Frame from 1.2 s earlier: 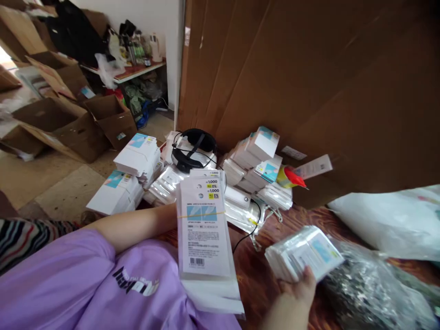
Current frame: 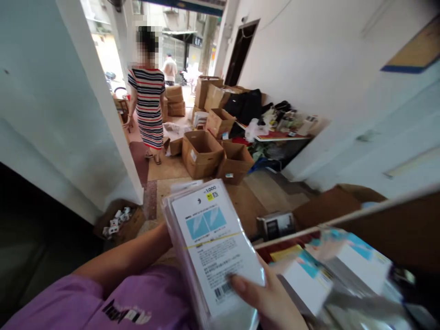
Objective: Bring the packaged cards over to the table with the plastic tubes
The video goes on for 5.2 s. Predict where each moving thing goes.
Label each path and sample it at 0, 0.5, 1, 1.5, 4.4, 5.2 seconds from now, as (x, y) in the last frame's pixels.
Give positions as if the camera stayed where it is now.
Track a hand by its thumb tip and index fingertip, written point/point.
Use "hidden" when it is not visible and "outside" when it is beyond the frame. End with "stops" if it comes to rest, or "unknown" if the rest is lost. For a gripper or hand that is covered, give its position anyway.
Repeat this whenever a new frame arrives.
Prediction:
bundle of packaged cards in clear sleeves: hidden hidden (164, 147) (165, 126) (97, 98) (72, 108)
bundle of packaged cards in clear sleeves: (214, 252) (182, 182) (184, 146) (177, 122) (95, 95) (71, 104)
right hand: (232, 280)/(219, 246) (194, 180)/(188, 173) (191, 133)/(180, 138) (179, 113)/(176, 118) (96, 90)/(95, 93) (71, 101)/(72, 104)

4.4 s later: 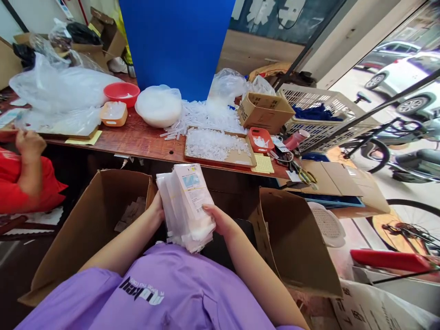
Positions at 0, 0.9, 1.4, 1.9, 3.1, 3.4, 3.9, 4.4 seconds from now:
white power bank: hidden (151, 141) (149, 137) (139, 133) (136, 157) (136, 163) (149, 163) (179, 157)
bundle of packaged cards in clear sleeves: (170, 209) (164, 152) (161, 145) (158, 140) stops
bundle of packaged cards in clear sleeves: (192, 202) (178, 148) (173, 139) (161, 130) (159, 130) (158, 128) (166, 121) (213, 123)
left hand: (168, 183)/(182, 186) (156, 140)/(157, 144) (153, 136)/(151, 139) (140, 127)/(137, 130) (138, 153)/(139, 155) (139, 157)/(141, 162) (149, 160)/(152, 161) (178, 153)/(178, 156)
right hand: (200, 207)/(192, 205) (179, 146)/(174, 149) (175, 135)/(169, 138) (164, 129)/(165, 134) (161, 131)/(161, 134) (160, 128)/(161, 131) (171, 120)/(169, 123) (218, 124)/(213, 125)

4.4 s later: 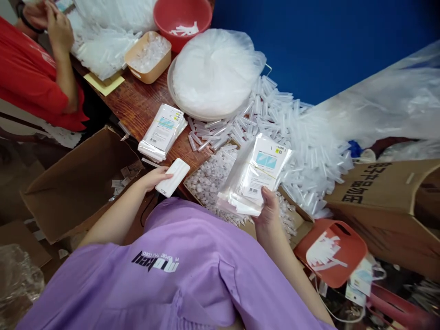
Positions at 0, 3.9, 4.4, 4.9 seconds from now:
white power bank: (173, 177) hidden hidden (176, 156)
bundle of packaged cards in clear sleeves: (257, 176) hidden (221, 168) (207, 222)

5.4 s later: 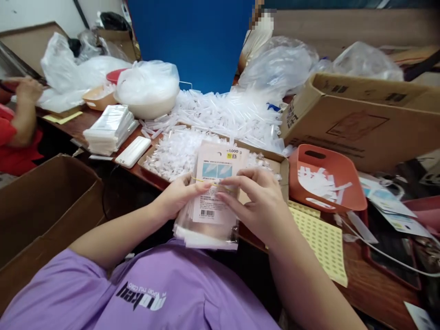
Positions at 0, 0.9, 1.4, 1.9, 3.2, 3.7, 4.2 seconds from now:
bundle of packaged cards in clear sleeves: (213, 194) (233, 169) (203, 146) (196, 135) (295, 137) (289, 141) hidden
left hand: (214, 182)/(217, 177) (239, 161)/(239, 164) (212, 146)/(211, 147) (196, 128)/(201, 125) (313, 125)/(312, 122) (176, 132)/(179, 119) (161, 151)/(166, 139)
right hand: (222, 190)/(223, 182) (241, 137)/(247, 142) (295, 141)/(300, 147) (350, 215)/(345, 222) unknown

